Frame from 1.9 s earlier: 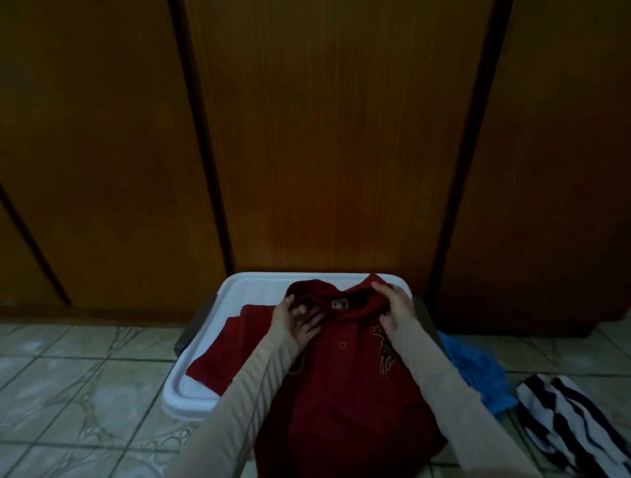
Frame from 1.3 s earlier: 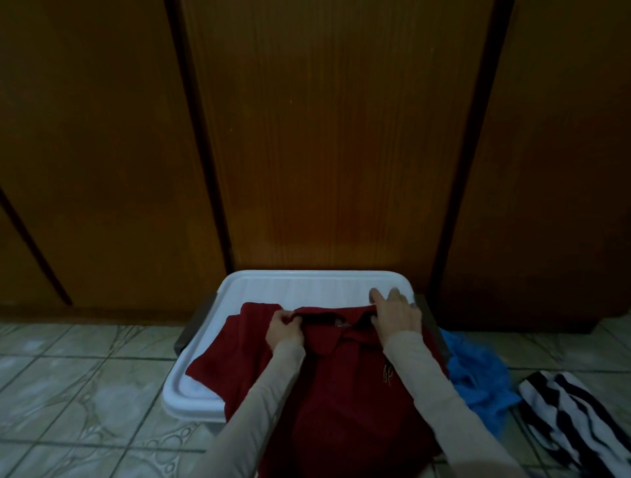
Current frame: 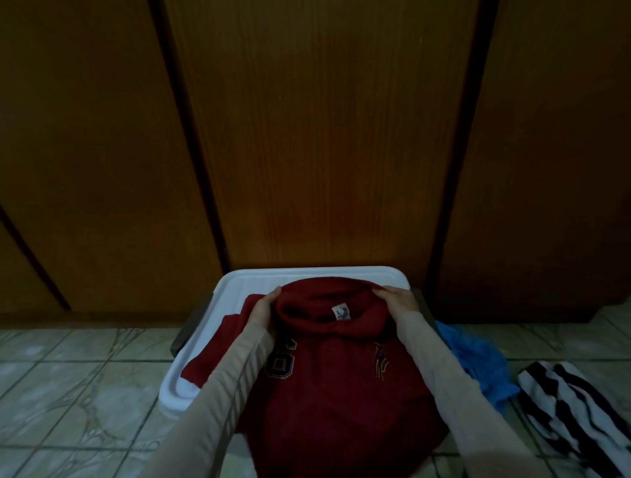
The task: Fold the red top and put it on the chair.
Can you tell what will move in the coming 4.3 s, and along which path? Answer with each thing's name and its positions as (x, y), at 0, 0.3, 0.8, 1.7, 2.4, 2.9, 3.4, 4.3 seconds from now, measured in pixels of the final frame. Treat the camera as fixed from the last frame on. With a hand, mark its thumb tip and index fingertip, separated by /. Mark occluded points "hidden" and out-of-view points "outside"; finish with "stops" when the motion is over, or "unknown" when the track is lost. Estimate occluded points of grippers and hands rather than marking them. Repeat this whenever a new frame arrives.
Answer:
dark red polo shirt: (335, 384) (334, 385) (334, 383) (336, 384) (336, 386) (332, 384) (330, 371) (330, 371)
left hand: (276, 285)/(290, 302) (295, 275)/(289, 295) (295, 287)/(286, 291) (303, 286)/(309, 277) (357, 311)/(352, 299) (308, 302)/(294, 279) (303, 309)/(286, 287) (303, 299)/(301, 277)
right hand: (369, 289)/(372, 288) (375, 285)/(386, 289) (372, 287)/(370, 286) (369, 285)/(376, 291) (364, 306)/(361, 281) (355, 308)/(357, 287) (337, 311)/(356, 284) (333, 301)/(362, 274)

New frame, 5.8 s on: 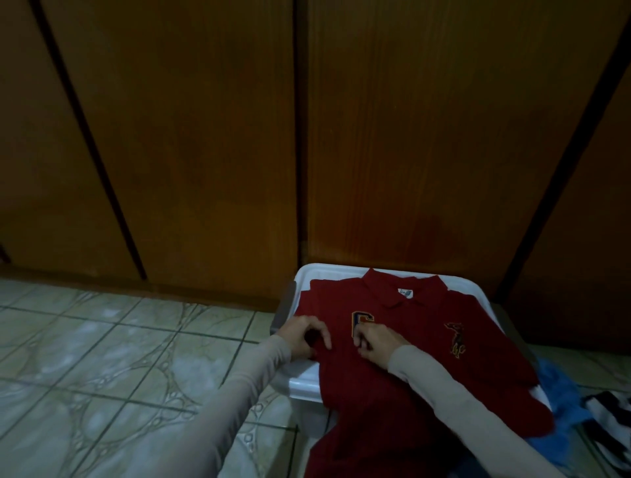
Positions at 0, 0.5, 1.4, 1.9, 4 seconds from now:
dark red polo shirt: (409, 379) (405, 390) (427, 323) (393, 238) (420, 299)
left hand: (312, 355)/(329, 343) (329, 346)/(335, 346) (451, 146)/(439, 153) (426, 17)/(406, 29) (358, 197)/(358, 205)
right hand: (359, 346)/(354, 344) (359, 347)/(354, 343) (469, 200)/(467, 194) (415, 170)/(442, 128) (550, 163)/(559, 171)

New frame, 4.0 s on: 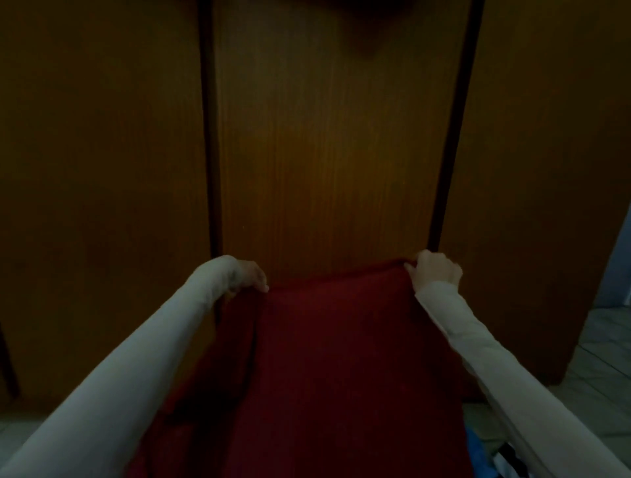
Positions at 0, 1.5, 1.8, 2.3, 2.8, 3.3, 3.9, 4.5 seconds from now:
dark red polo shirt: (330, 384) (328, 454) (324, 467) (311, 468) (323, 447) (325, 443) (316, 437) (320, 443)
left hand: (267, 291)/(267, 298) (317, 384)/(315, 365) (320, 411)/(318, 384) (258, 431)/(260, 406) (233, 377)/(233, 376) (249, 399)/(248, 378) (251, 404)/(251, 381) (261, 409)/(249, 356)
right hand: (409, 258)/(418, 263) (378, 373)/(386, 361) (388, 405)/(391, 382) (340, 401)/(333, 385) (257, 381)/(271, 387) (279, 380)/(275, 368) (270, 356)/(272, 342) (271, 386)/(277, 361)

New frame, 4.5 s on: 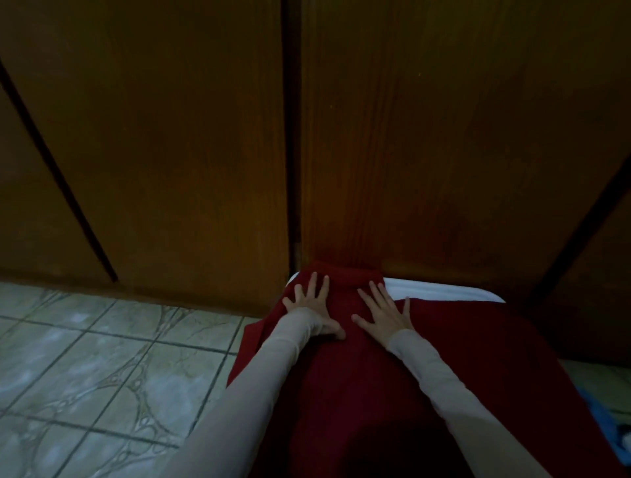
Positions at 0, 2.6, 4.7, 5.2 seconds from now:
dark red polo shirt: (409, 384) (398, 429) (397, 429) (402, 434)
left hand: (341, 336)/(327, 276) (355, 364)/(355, 346) (498, 411)/(503, 374) (426, 343)/(437, 332)
right hand: (352, 313)/(358, 285) (568, 390)/(559, 364) unknown

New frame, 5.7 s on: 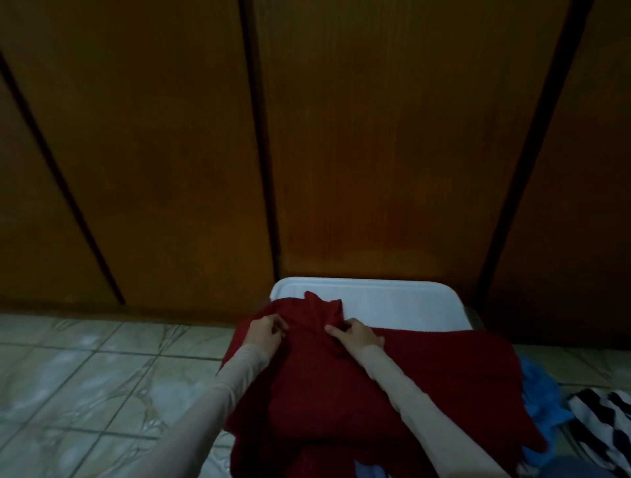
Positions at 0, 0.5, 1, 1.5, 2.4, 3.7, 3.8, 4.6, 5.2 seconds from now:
dark red polo shirt: (375, 394) (371, 395) (377, 398) (378, 399) (359, 404) (368, 367) (367, 363) (366, 359) (373, 362)
left hand: (272, 333)/(286, 333) (267, 297)/(268, 319) (259, 329)/(264, 304) (277, 336)/(267, 338) (333, 354)/(331, 332) (342, 317)/(336, 294) (343, 312)/(336, 290) (354, 316)/(345, 293) (390, 405)/(383, 375)
right hand: (325, 322)/(341, 323) (319, 385)/(304, 361) (315, 376)/(309, 361) (320, 344)/(338, 320) (387, 345)/(390, 333) (407, 323)/(415, 301) (406, 318)/(414, 296) (411, 318)/(408, 298) (440, 407)/(429, 367)

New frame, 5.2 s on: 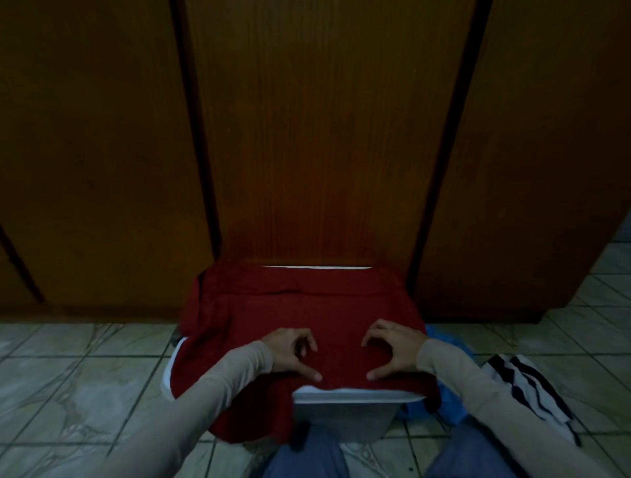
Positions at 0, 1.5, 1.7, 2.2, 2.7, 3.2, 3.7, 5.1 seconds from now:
dark red polo shirt: (306, 340) (312, 305) (311, 305) (307, 306) (305, 312) (301, 309) (305, 303) (314, 295)
left hand: (319, 378)/(315, 351) (292, 281)/(291, 282) (295, 290)/(292, 282) (370, 296)/(374, 280) (390, 306)/(391, 286) (359, 305)/(371, 290) (285, 291)/(294, 286) (214, 276)/(212, 260)
right hand: (365, 376)/(358, 342) (427, 288)/(435, 284) (421, 283)/(436, 280) unknown

